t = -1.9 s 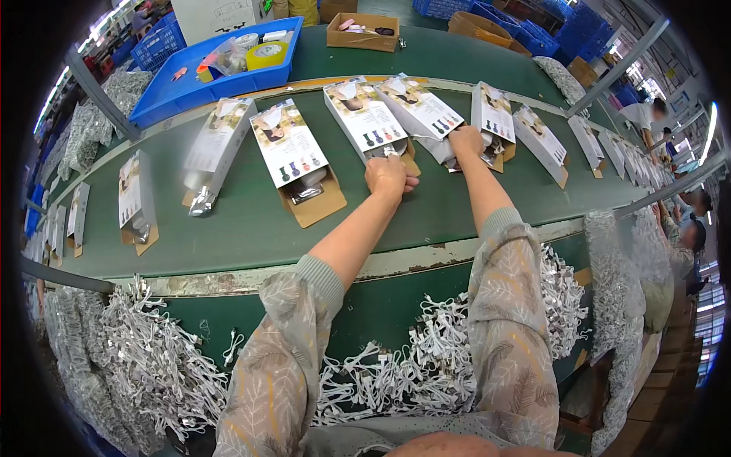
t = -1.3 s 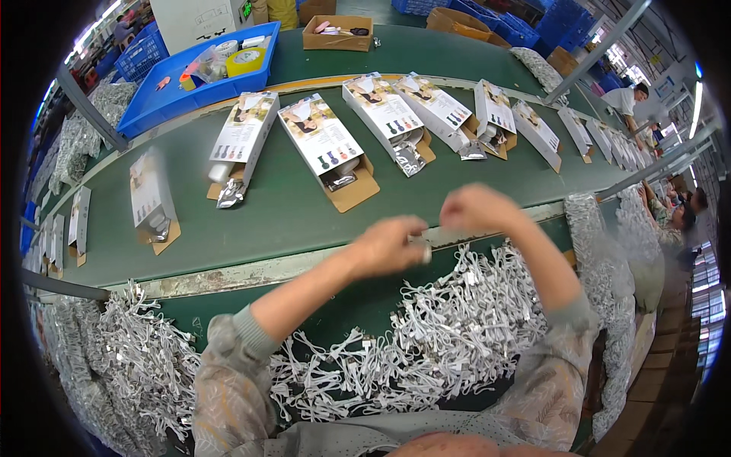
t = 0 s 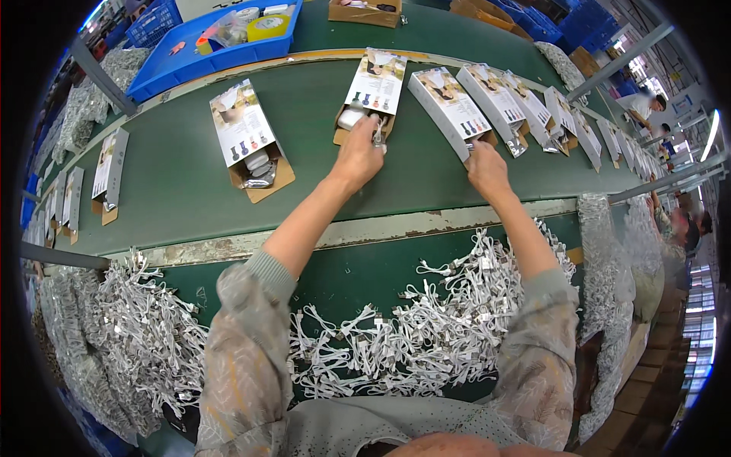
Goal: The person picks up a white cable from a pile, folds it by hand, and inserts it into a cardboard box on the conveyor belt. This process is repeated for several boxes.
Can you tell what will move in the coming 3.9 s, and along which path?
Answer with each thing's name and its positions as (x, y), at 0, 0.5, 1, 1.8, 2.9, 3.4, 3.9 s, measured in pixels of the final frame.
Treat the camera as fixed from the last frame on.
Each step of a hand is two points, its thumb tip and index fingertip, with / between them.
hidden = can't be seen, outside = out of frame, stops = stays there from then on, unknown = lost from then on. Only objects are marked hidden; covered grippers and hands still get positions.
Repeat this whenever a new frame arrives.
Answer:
folded white cable: hidden (447, 340) (308, 230) hidden hidden hidden hidden
folded white cable: (269, 310) (269, 310) (269, 310) (269, 310) (269, 310) (261, 245) hidden
left hand: (380, 143)/(376, 121) (210, 329)/(210, 320) (169, 319)/(164, 312) (156, 358)/(150, 350) (160, 341)/(156, 334) (147, 356)/(141, 350) (150, 348)/(145, 343)
right hand: (470, 154)/(471, 149) (463, 355)/(466, 350) (316, 227)/(326, 227) (380, 231)/(389, 206) (309, 271)/(293, 257) (199, 330)/(209, 325) (188, 366)/(174, 355)

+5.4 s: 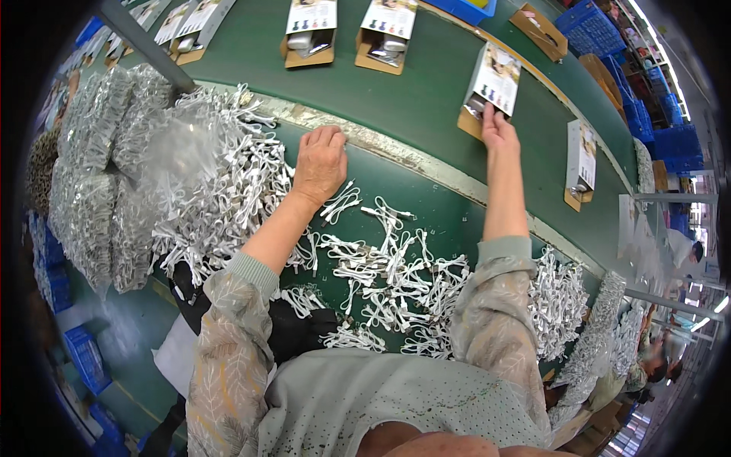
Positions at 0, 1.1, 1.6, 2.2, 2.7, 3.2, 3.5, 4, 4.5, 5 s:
folded white cable: hidden hidden (408, 219) (460, 147) (434, 142) (451, 152) (454, 108) hidden hidden hidden
folded white cable: (339, 200) (339, 200) (339, 200) (339, 200) (339, 200) (339, 200) (339, 200) (339, 200) (480, 163) hidden
left hand: (340, 150)/(344, 139) (348, 135)/(354, 123) (349, 145)/(355, 134) (370, 137)/(376, 124) (335, 150)/(339, 138) (330, 148)/(334, 136) (335, 150)/(340, 137) (322, 156)/(325, 144) (349, 162)/(353, 150) (341, 170)/(347, 158)
right hand: (499, 110)/(497, 105) (454, 72)/(460, 73) (431, 218)/(432, 212) (508, 109)/(512, 109) (440, 135)/(439, 132) (462, 152)/(460, 154) (456, 111)/(460, 117) (349, 211)/(340, 191) (508, 191)/(507, 194) (412, 214)/(413, 198)

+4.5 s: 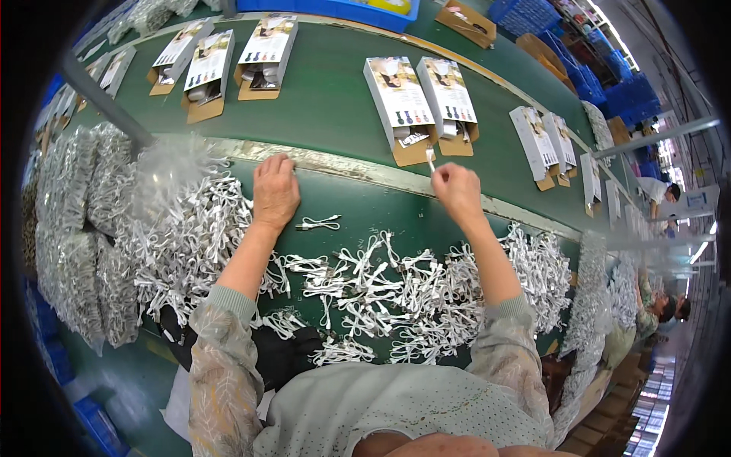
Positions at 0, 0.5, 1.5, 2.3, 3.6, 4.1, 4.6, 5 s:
folded white cable: hidden hidden hidden hidden (384, 108) (412, 130) (336, 85) hidden
left hand: (290, 176)/(292, 165) (285, 183)/(287, 172) (265, 176)/(267, 165) (283, 170)/(285, 159) (294, 153)/(297, 141) (294, 158)/(298, 145) (286, 162)/(288, 150) (265, 174)/(265, 164)
right hand: (438, 172)/(439, 176) (347, 208)/(345, 194) (349, 234)/(357, 214) (383, 109)/(389, 104) (399, 84)/(401, 80) (425, 132)/(421, 122) (340, 89)/(347, 91) (278, 224)/(269, 206)

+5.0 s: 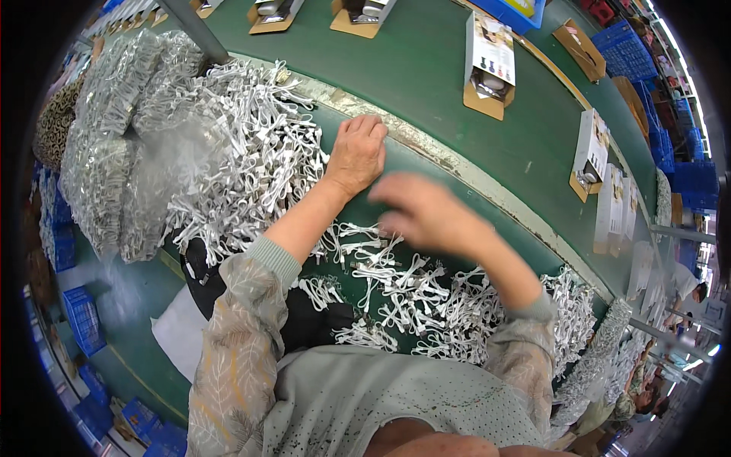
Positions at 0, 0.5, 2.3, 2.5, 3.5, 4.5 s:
bunch of white cables: (368, 249) (426, 221) (420, 224) stops
left hand: (380, 144)/(384, 133) (375, 155)/(380, 144) (387, 139)/(393, 128) (372, 139)/(376, 129) (357, 137)/(360, 126) (306, 158)/(306, 148)
right hand: (389, 217)/(383, 190) (452, 219)/(453, 216) (473, 78)/(480, 83) (436, 128)/(444, 129) (397, 41)/(403, 39) (312, 75)/(316, 83)

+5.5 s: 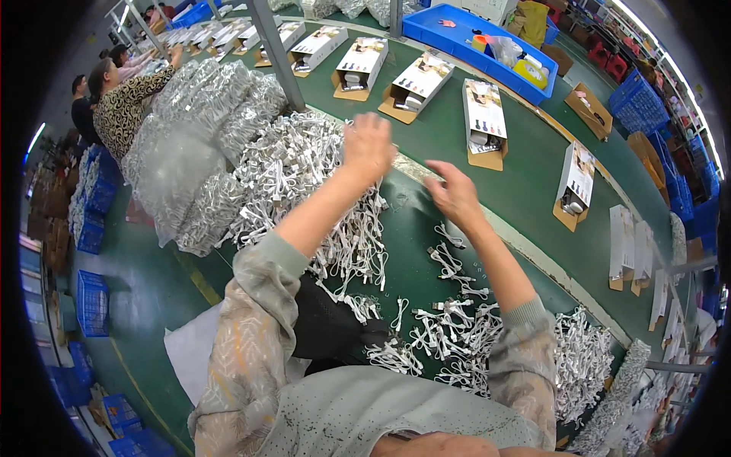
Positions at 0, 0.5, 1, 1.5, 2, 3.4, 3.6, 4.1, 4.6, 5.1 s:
folded white cable: hidden hidden (486, 250) (535, 185) (530, 152) hidden hidden hidden hidden hidden
folded white cable: hidden hidden hidden hidden hidden hidden (487, 181) (504, 133) hidden hidden
folded white cable: hidden hidden hidden hidden hidden (497, 222) (523, 203) hidden hidden hidden
folded white cable: hidden hidden hidden hidden hidden hidden (459, 217) (459, 217) (465, 215) (472, 143)
folded white cable: hidden hidden hidden hidden hidden hidden (500, 253) (500, 253) (501, 243) (510, 208)
left hand: (387, 151)/(381, 131) (394, 187)/(396, 178) (452, 224)/(454, 217) (477, 205)/(479, 198) (478, 177)/(475, 174) (469, 201)/(469, 198) (479, 184)/(474, 182) (502, 140)/(496, 138) (491, 187)/(497, 188) (485, 143)/(479, 144)
right hand: (426, 179)/(430, 163) (401, 204)/(407, 197) (496, 259)/(493, 245) (541, 180)/(538, 181) (517, 161)/(519, 156) (506, 222)/(506, 219) (525, 201)/(523, 205) (543, 157)/(542, 162) (520, 223)/(524, 221) (521, 196)/(524, 197)

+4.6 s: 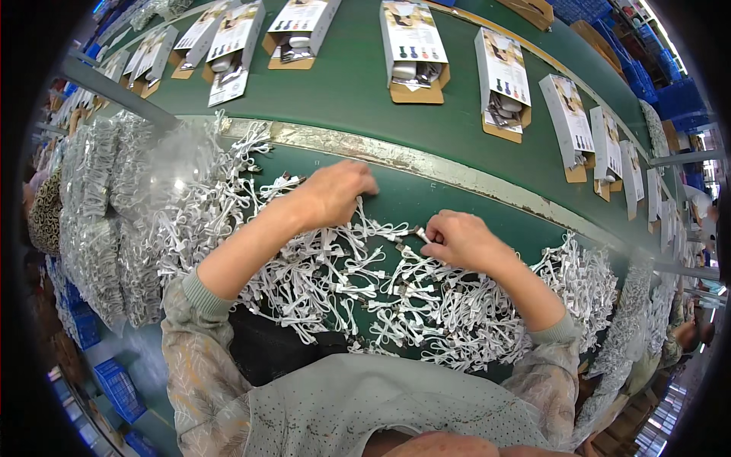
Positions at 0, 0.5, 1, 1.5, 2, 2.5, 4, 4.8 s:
folded white cable: (361, 211) (335, 104) hidden hidden hidden hidden hidden hidden
folded white cable: hidden (377, 147) (377, 147) (333, 145) (280, 82) (301, 55) hidden hidden
folded white cable: (424, 235) (425, 177) (420, 176) (369, 98) hidden hidden hidden hidden
folded white cable: hidden hidden hidden hidden (381, 149) (350, 138) hidden hidden
left hand: (352, 195)/(366, 189) (319, 119)/(312, 123) (370, 127)/(354, 124) (314, 159)/(312, 156) (279, 94)/(275, 102) (334, 120)/(335, 103) (258, 109)/(253, 117) (243, 152)/(237, 152)
right hand: (425, 240)/(434, 229) (421, 180)/(427, 180) (409, 174)/(415, 172) (362, 99)/(368, 101) (384, 132)/(391, 114) (363, 144)/(366, 138) (349, 158)/(357, 160) (345, 162)/(356, 165)

